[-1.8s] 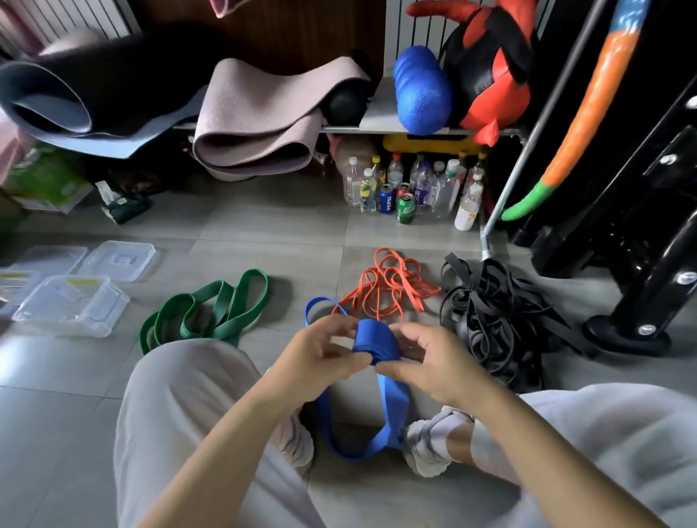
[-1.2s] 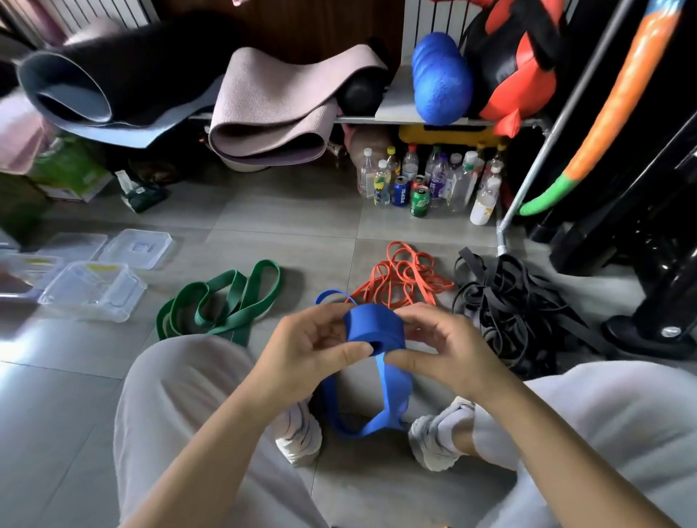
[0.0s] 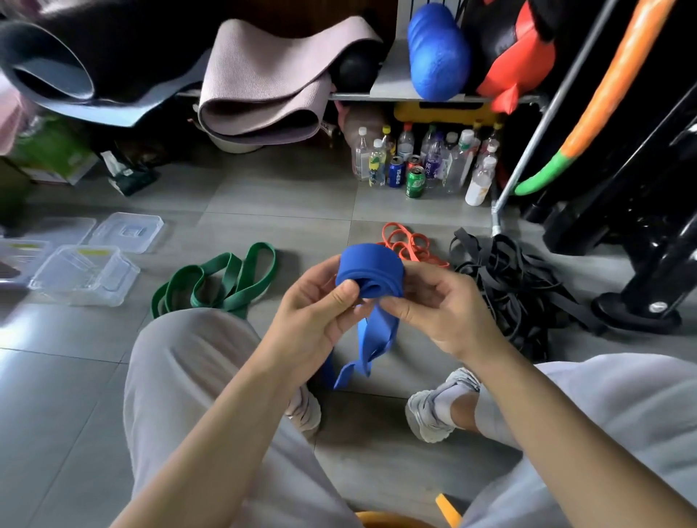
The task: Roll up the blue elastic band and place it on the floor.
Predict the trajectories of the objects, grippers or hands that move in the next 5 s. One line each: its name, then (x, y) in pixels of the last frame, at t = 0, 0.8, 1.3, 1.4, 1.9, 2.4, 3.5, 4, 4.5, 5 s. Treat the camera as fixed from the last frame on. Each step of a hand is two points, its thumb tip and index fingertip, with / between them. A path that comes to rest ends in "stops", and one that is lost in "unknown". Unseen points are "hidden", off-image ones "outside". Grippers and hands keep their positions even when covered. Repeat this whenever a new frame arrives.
blue elastic band: (371, 272) (389, 306) (398, 270) (395, 274) (365, 131) outside (389, 209) (409, 199) (400, 196) (399, 197)
left hand: (372, 287)/(372, 257) (385, 315)/(387, 282) (387, 277)/(389, 255) (406, 295)/(393, 243) (355, 132)/(353, 101) outside (399, 232)/(389, 199) (401, 208)/(402, 184) (400, 217)/(401, 188) (402, 218)/(388, 184)
right hand: (378, 307)/(376, 274) (381, 326)/(377, 301) (404, 301)/(400, 273) (392, 302)/(391, 277) (388, 298)/(391, 285) (438, 64)/(451, 73) (395, 243)/(389, 198) (419, 226)/(412, 193) (406, 220)/(404, 185) (398, 218)/(400, 194)

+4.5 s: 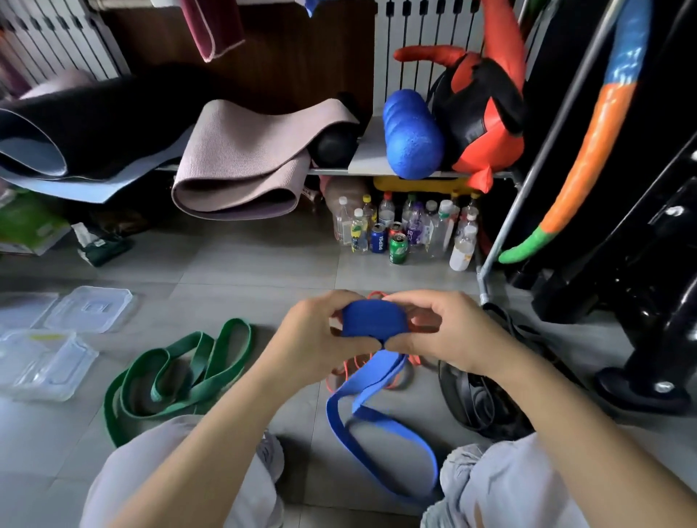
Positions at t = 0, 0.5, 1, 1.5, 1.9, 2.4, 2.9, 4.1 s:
blue elastic band: (375, 320) (374, 320) (370, 349) (370, 328) (368, 382) (370, 336) (382, 396) (374, 371)
left hand: (376, 343)/(375, 312) (378, 347)/(361, 301) (363, 364)/(367, 330) (376, 356)/(354, 303) (365, 394)/(367, 358) (351, 342)/(359, 318) (373, 409)/(372, 364) (372, 386)/(374, 351)
right hand: (383, 348)/(378, 309) (373, 348)/(374, 317) (377, 378)/(375, 340) (379, 361)/(377, 335) (366, 402)/(367, 372) (388, 371)/(386, 334) (377, 413)/(369, 382) (364, 396)/(366, 365)

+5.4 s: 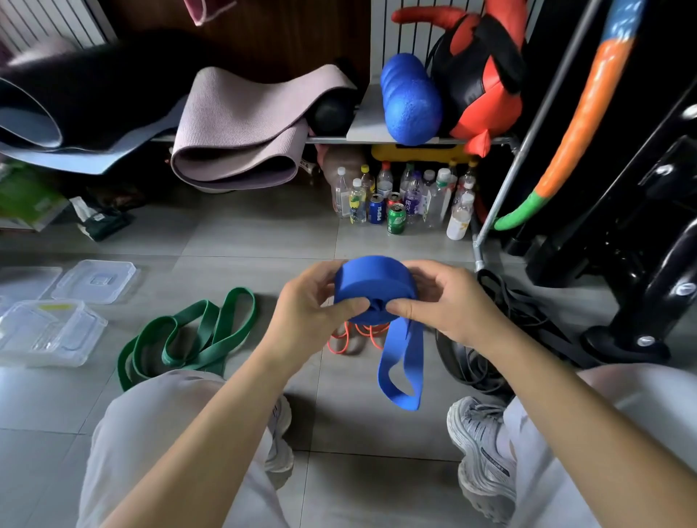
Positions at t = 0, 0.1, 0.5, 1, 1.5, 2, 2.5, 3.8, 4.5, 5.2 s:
blue elastic band: (376, 288) (373, 280) (377, 293) (384, 341) (360, 288) (383, 321) (371, 286) (291, 261) (306, 297) (356, 343)
left hand: (370, 306)/(362, 266) (365, 294)/(356, 260) (367, 304)/(354, 275) (382, 350)/(380, 306) (361, 297)/(345, 264) (369, 337)/(387, 275) (357, 290)/(344, 243) (277, 269)/(256, 221) (288, 304)/(283, 256) (339, 346)/(350, 300)
right hand: (385, 309)/(385, 271) (390, 304)/(389, 270) (391, 311)/(389, 284) (374, 355)/(372, 335) (369, 328)/(374, 297) (373, 335)/(374, 306) (389, 310)/(391, 270) (411, 302)/(408, 298) (435, 290)/(431, 317) (367, 362)/(365, 325)

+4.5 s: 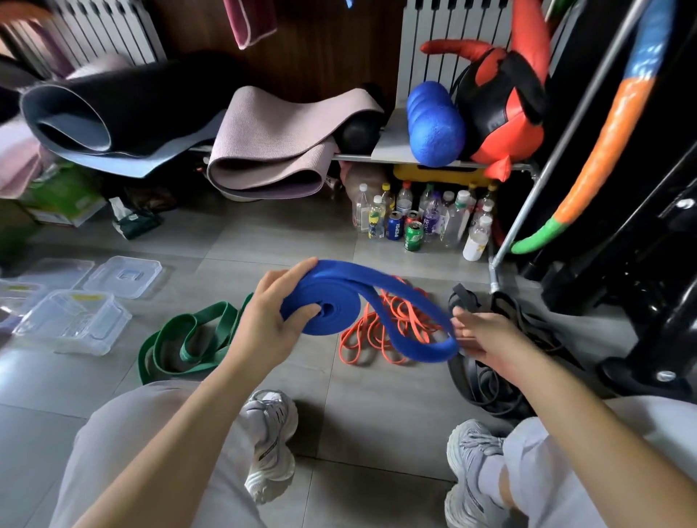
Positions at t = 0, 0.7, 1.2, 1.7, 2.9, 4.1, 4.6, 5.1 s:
blue elastic band: (330, 299) (375, 345) (373, 350) (368, 332) (376, 338) (302, 335) (302, 356) (301, 353)
green elastic band: (191, 342) (191, 342) (191, 342) (191, 342) (191, 342) (191, 342) (191, 342) (206, 345)
left hand: (314, 304)/(314, 259) (358, 347)/(373, 303) (369, 363)/(364, 303) (360, 337)/(364, 287) (369, 336)/(372, 288) (293, 330)/(284, 323) (290, 355)/(286, 347) (243, 356)/(240, 346)
right hand: (451, 303)/(446, 329) (384, 364)/(384, 329) (382, 367)/(383, 344) (394, 337)/(400, 309) (393, 321)/(402, 312) (300, 323)/(311, 313) (307, 348)/(311, 334) (302, 335)/(306, 323)

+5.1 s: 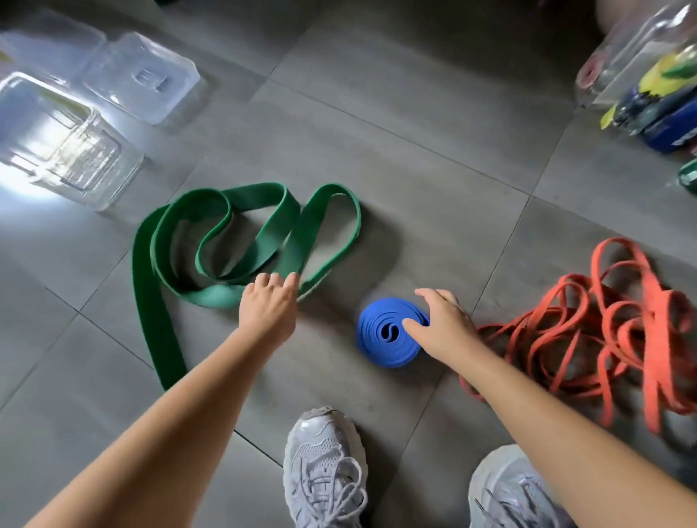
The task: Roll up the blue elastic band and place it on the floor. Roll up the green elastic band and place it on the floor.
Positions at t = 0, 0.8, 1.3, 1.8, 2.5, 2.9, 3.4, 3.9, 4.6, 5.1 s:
blue elastic band: (390, 332) outside stops

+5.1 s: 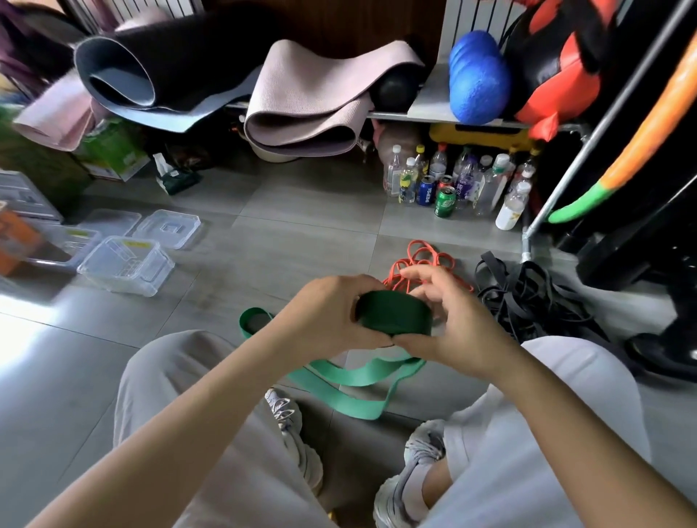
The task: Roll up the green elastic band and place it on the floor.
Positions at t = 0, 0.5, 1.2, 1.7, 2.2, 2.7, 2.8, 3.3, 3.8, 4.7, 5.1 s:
green elastic band: (393, 314) (385, 306) (391, 312) (396, 278) (401, 257) (364, 131) (357, 113) (366, 99) (397, 224) (409, 248) (411, 273)
left hand: (393, 334)/(394, 301) (391, 335)/(393, 283) (387, 326)/(395, 293) (396, 296)/(395, 259) (398, 280)/(410, 235) (356, 131)/(367, 111) (350, 111)/(357, 96) (358, 101)/(362, 88) (403, 239)/(393, 203) (395, 253)/(401, 222) (407, 294)/(416, 222)
right hand: (392, 342)/(392, 283) (385, 347)/(383, 296) (388, 345)/(386, 298) (397, 315)/(400, 276) (405, 298)/(400, 248) (409, 221)/(415, 190) (407, 211)/(417, 170) (447, 155)/(453, 125) (405, 255)/(406, 216) (410, 298)/(409, 254) (418, 302)/(412, 264)

